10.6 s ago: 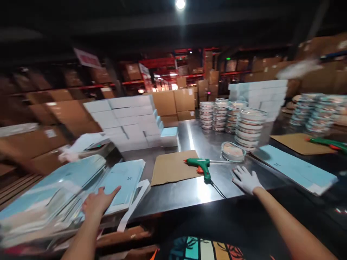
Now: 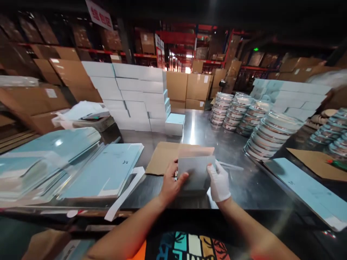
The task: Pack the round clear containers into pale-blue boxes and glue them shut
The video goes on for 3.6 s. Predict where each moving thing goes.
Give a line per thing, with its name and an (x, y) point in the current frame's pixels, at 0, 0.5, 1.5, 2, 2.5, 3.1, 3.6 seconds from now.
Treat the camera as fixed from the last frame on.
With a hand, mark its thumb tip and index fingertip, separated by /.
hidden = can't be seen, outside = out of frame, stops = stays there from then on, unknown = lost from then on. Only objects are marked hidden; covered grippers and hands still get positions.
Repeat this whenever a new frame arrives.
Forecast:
green hot glue gun: (218, 165) (209, 162) (214, 175) (211, 168) (210, 163) (205, 162) (198, 160)
pale-blue box: (196, 173) (182, 175) (198, 177) (193, 175) (186, 173) (192, 179) (188, 179)
left hand: (185, 174)/(185, 164) (175, 169)/(171, 160) (198, 177)/(192, 166) (192, 174)/(186, 164) (176, 165)/(172, 158) (182, 176)/(175, 168) (183, 181)/(186, 175)
right hand: (208, 164)/(205, 159) (209, 170)/(210, 167) (211, 181)/(213, 184) unknown

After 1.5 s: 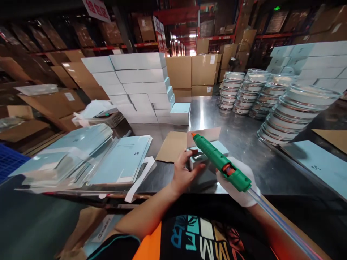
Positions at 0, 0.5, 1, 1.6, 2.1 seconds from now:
green hot glue gun: (221, 162) (220, 155) (219, 151) (212, 149) (205, 147)
pale-blue box: (205, 165) (200, 162) (193, 161) (199, 167) (194, 167)
left hand: (204, 164)/(198, 153) (198, 161)/(192, 152) (182, 153)/(178, 147) (188, 164)/(181, 156) (189, 168)/(192, 163)

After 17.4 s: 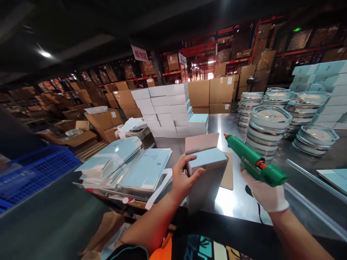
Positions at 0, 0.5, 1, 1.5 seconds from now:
green hot glue gun: hidden (239, 163) (239, 192) hidden
pale-blue box: (206, 177) (204, 178) (214, 185) (212, 184)
left hand: (203, 168)/(197, 159) (193, 162)/(189, 155) (203, 169)/(200, 160) (204, 182)/(201, 168)

